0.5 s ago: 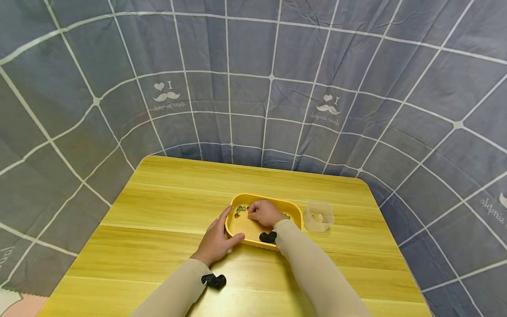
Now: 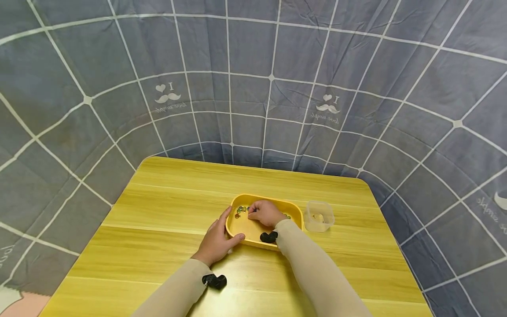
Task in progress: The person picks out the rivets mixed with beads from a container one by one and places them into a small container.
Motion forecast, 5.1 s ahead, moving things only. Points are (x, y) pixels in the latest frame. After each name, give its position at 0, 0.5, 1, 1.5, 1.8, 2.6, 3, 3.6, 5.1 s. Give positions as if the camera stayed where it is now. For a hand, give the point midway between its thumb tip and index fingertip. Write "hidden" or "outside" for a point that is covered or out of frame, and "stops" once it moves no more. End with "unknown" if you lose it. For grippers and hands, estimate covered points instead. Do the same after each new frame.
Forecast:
small metal rivet: hidden (253, 212) (283, 197) (321, 203) (323, 205) hidden hidden hidden hidden
right hand: (246, 217) (250, 214) (280, 198) (319, 204) (320, 207) (315, 199) (290, 205) (254, 214) (243, 223)

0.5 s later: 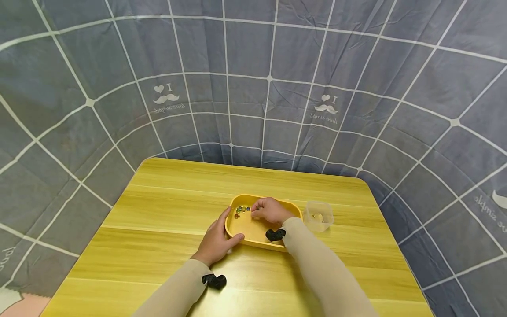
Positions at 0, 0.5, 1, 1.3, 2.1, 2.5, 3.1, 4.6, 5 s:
small metal rivet: (252, 212) (282, 197) (320, 203) (321, 205) hidden hidden hidden hidden hidden
left hand: (234, 221) (235, 221) (235, 220) (235, 220) (239, 217) (243, 224) (241, 225) (243, 224) (245, 222)
right hand: (249, 214) (279, 198) (317, 203) (319, 207) (314, 199) (289, 205) (253, 214) (242, 224) (243, 221)

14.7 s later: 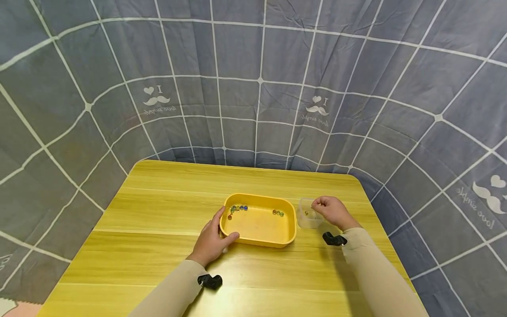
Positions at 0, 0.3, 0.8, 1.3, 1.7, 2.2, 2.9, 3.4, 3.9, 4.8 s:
right hand: (310, 207) (310, 207) (309, 205) (292, 201) (269, 203) (246, 212) (238, 212) (238, 209) (237, 209) (233, 212)

